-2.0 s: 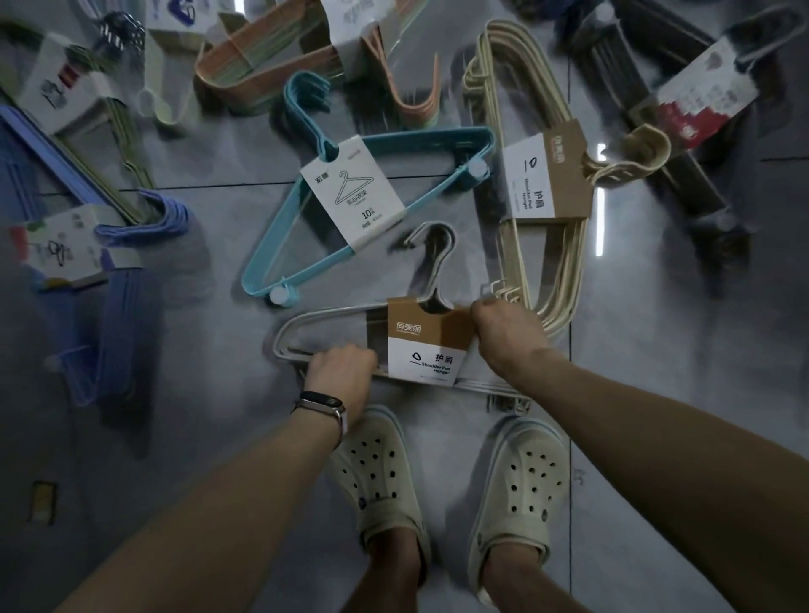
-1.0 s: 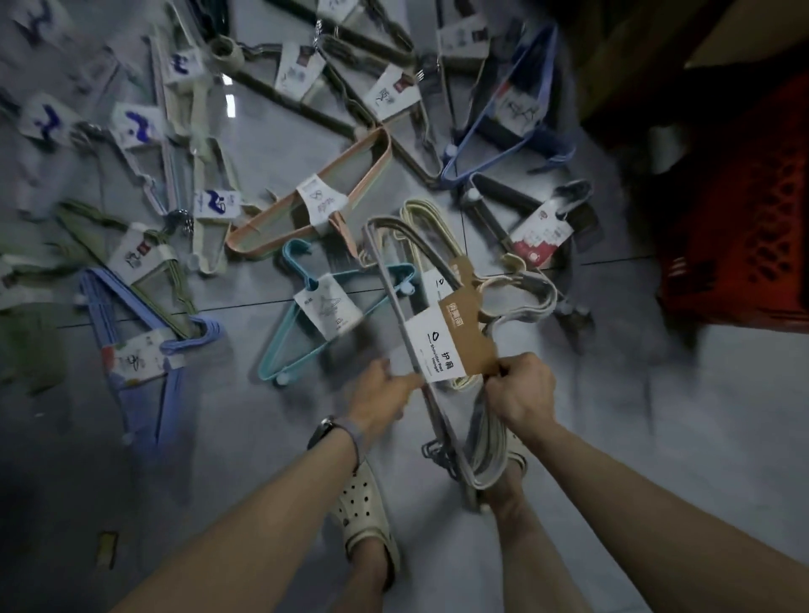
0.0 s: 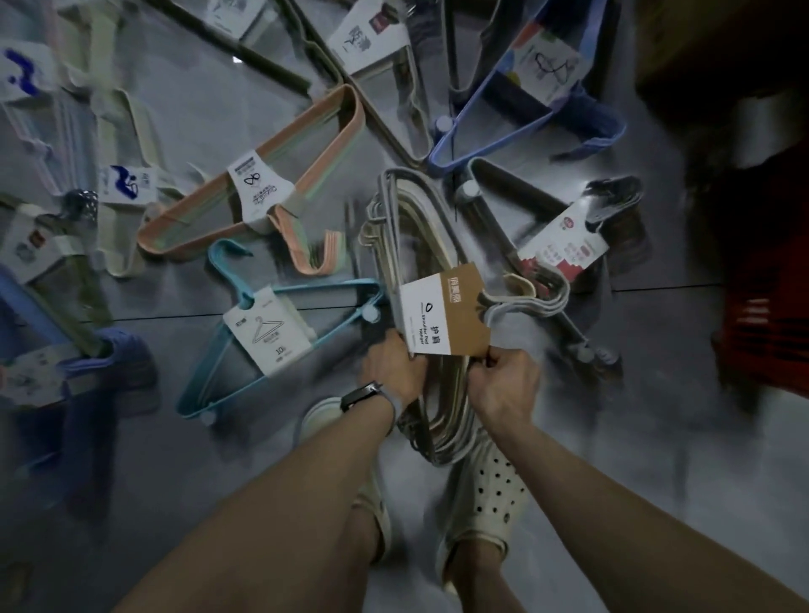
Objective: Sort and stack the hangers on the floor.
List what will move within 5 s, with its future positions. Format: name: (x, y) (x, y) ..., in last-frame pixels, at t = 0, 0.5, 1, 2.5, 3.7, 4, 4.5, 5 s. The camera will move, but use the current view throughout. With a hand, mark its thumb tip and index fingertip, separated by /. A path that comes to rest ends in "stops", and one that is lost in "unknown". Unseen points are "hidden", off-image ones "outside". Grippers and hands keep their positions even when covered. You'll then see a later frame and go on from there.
grey hanger bundle with brown and white label: (442, 312) (440, 315) (461, 317) (494, 318) stops
teal hanger bundle with white label: (268, 330) (268, 330) (268, 330) (268, 330) (252, 340) (196, 333) (156, 325) (104, 322)
left hand: (420, 351)/(404, 346) (420, 356)/(422, 351) (438, 362)/(440, 353) (76, 410)/(98, 393) (172, 381)/(182, 370) (79, 379)/(97, 369) outside/(2, 348) outside
right hand: (482, 367)/(475, 377) (461, 361)/(468, 352) (492, 376)/(492, 384) (232, 373)/(250, 340) (329, 312)/(326, 304) (289, 295)/(293, 297) (224, 289)/(258, 301) (197, 307)/(196, 296)

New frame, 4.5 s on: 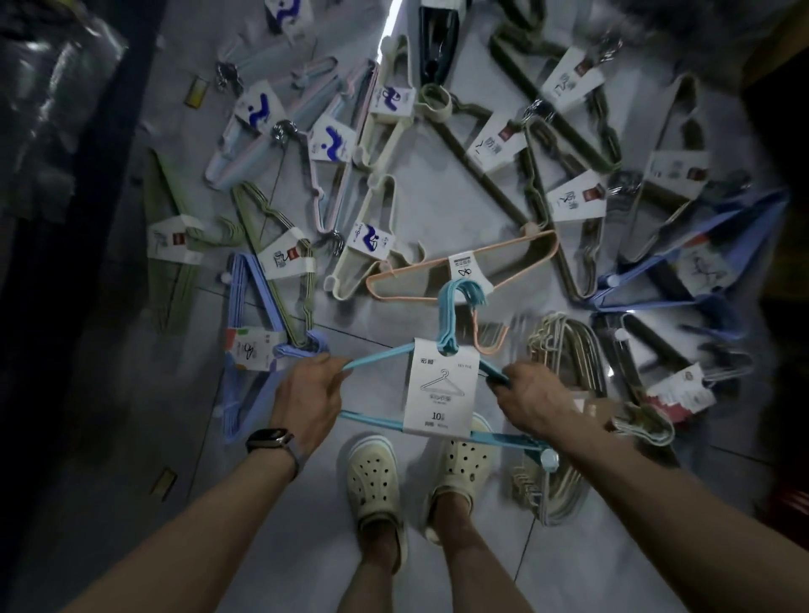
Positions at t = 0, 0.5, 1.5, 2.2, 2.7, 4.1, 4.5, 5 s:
teal hanger bundle with white label: (441, 387) (422, 376) (339, 328) (392, 383) (399, 399) (366, 390) stops
blue hanger bundle with colorful label: (254, 349) (254, 349) (260, 350) (251, 351) (208, 365) (365, 288) (426, 292) (459, 271)
left hand: (340, 370)/(349, 368) (329, 341)/(323, 335) (237, 390)/(238, 383) (215, 377)/(218, 378) (179, 390)/(180, 396) (309, 305)/(305, 319) (381, 297)/(378, 301) (418, 257)/(430, 257)
right hand: (488, 380)/(501, 392) (472, 387)/(464, 375) (349, 355)/(339, 359) (385, 414)/(378, 413) (391, 434)/(385, 434) (426, 315)/(409, 319) (480, 346)/(471, 332) (470, 341)/(466, 340)

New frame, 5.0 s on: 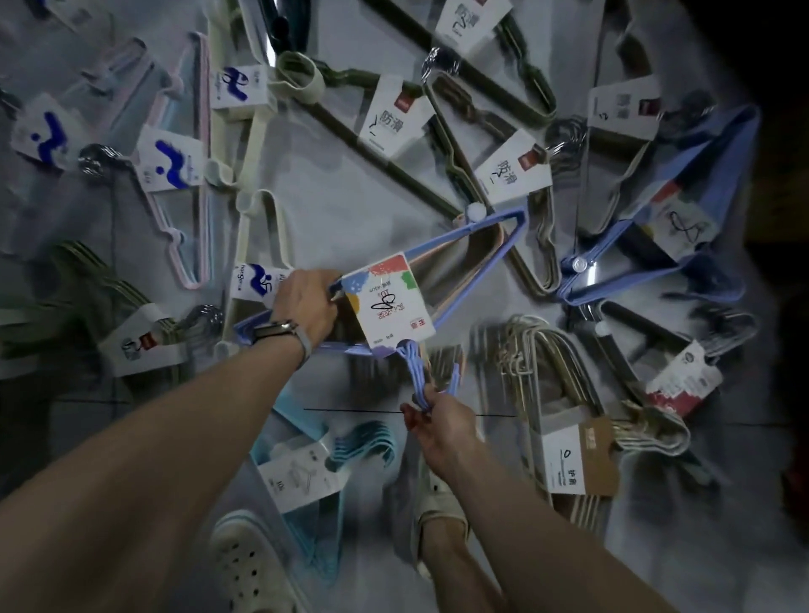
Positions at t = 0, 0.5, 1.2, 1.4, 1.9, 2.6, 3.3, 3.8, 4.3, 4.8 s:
blue hanger bundle with colorful label: (386, 301) (396, 298) (753, 229) (796, 214) (793, 211) (783, 218) (794, 223) (706, 231) stops
left hand: (323, 300)/(341, 295) (328, 299)/(341, 291) (622, 264)/(609, 276) (655, 255)/(663, 261) (661, 237)/(661, 233) (652, 261)/(640, 262) (592, 245)/(573, 241) (530, 241)/(537, 222) (517, 247)/(514, 249) (515, 230)/(523, 226)
right hand: (422, 391)/(417, 390) (442, 389)/(433, 389) (612, 305)/(636, 286) (675, 282)/(674, 275) (679, 272)/(687, 269) (658, 287)/(655, 287) (647, 263)/(679, 253) (586, 222)/(601, 209) (577, 179)/(587, 172) (609, 176)/(603, 185)

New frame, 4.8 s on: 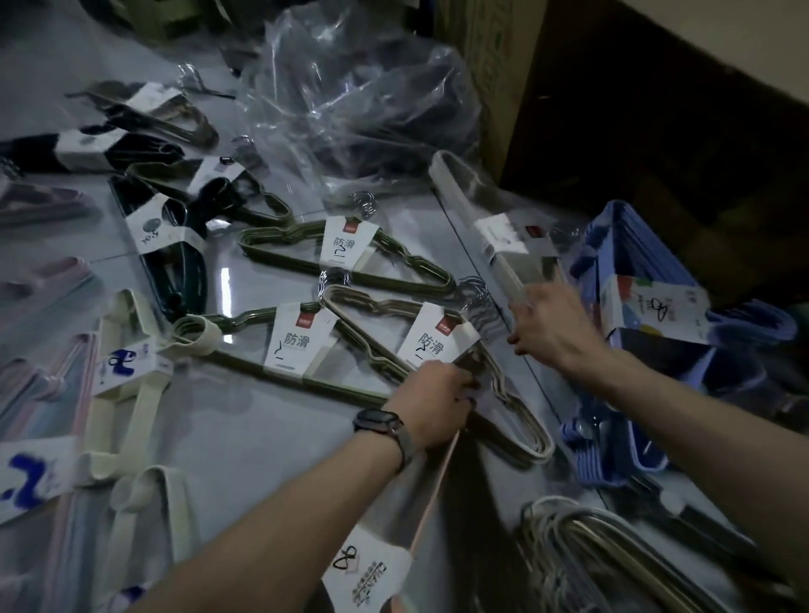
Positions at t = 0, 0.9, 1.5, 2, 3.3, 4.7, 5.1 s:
taupe non-slip hanger bundle: (512, 246) (448, 337) (453, 331) (464, 336) stops
peach and mint hanger bundle: (367, 569) (367, 569) (367, 569) (373, 563) outside outside outside
left hand: (464, 396)/(472, 388) (388, 320)/(370, 341) (395, 338)/(389, 356) (310, 530)/(308, 497) outside unknown
right hand: (525, 307)/(526, 317) (483, 429)/(486, 419) (476, 415)/(496, 417) (419, 521)/(428, 498) outside unknown

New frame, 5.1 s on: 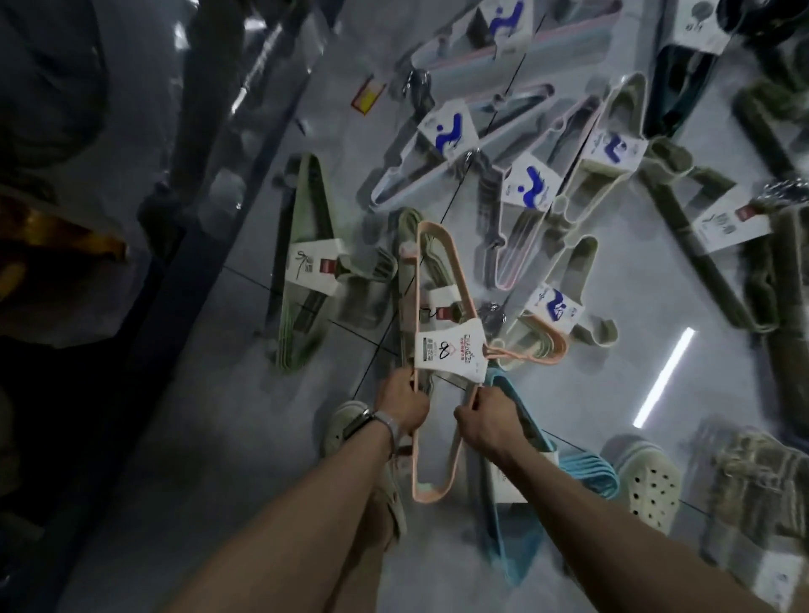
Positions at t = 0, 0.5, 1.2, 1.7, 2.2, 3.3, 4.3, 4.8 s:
teal hanger bundle with white label: (521, 474) (521, 474) (521, 474) (521, 474) (521, 474) (558, 478) outside outside
peach and mint hanger bundle: (451, 350) (441, 317) (428, 307) stops
left hand: (427, 395)/(431, 395) (404, 351)/(417, 343) (409, 340)/(409, 352) (571, 332)/(555, 328) (726, 390)/(691, 376) (517, 436)/(505, 438) outside outside
right hand: (461, 413)/(461, 415) (440, 364)/(436, 371) (441, 348)/(435, 356) (662, 337)/(654, 345) outside (626, 460)/(611, 448) outside outside

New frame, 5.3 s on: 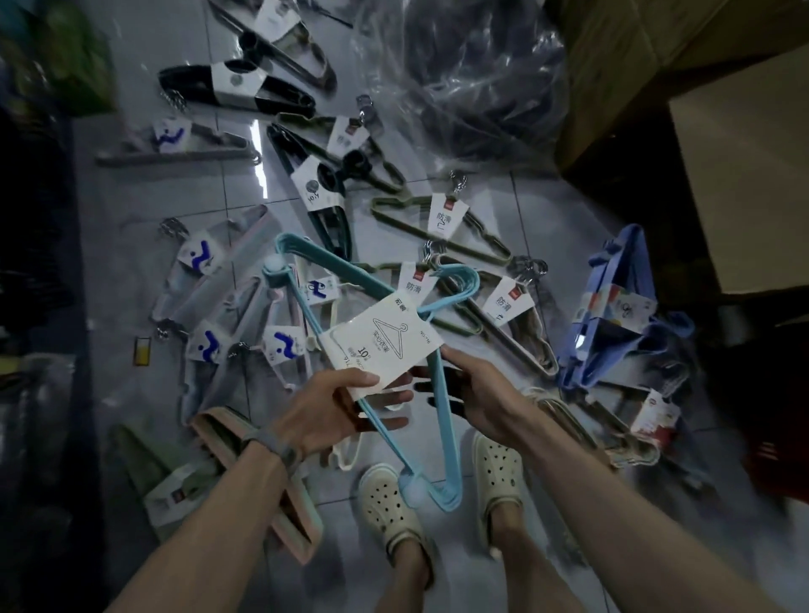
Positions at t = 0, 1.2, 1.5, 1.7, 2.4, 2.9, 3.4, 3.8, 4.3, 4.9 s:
teal hanger bundle with white label: (380, 344) (430, 370) (431, 374) (427, 377) stops
cream hanger bundle with blue logo label: (344, 442) (344, 442) (344, 442) (344, 442) (349, 408) (349, 410) (339, 359) (318, 296) (314, 286) (308, 295)
left hand: (380, 386)/(395, 369) (421, 389)/(419, 379) (419, 394)/(413, 374) (413, 399)/(410, 383) (356, 418)/(335, 423) (344, 421)/(340, 424) (317, 397)/(319, 401) (302, 329)/(304, 332) (303, 311)/(304, 314) (290, 314)/(290, 315)
right hand: (438, 348)/(417, 363) (453, 409)/(452, 389) (453, 405)/(448, 388) (444, 403)/(443, 389) (377, 420)/(375, 401) (381, 415)/(375, 410) (392, 363)/(380, 360) (361, 295)/(348, 289) (350, 287)/(342, 275) (336, 289)/(336, 290)

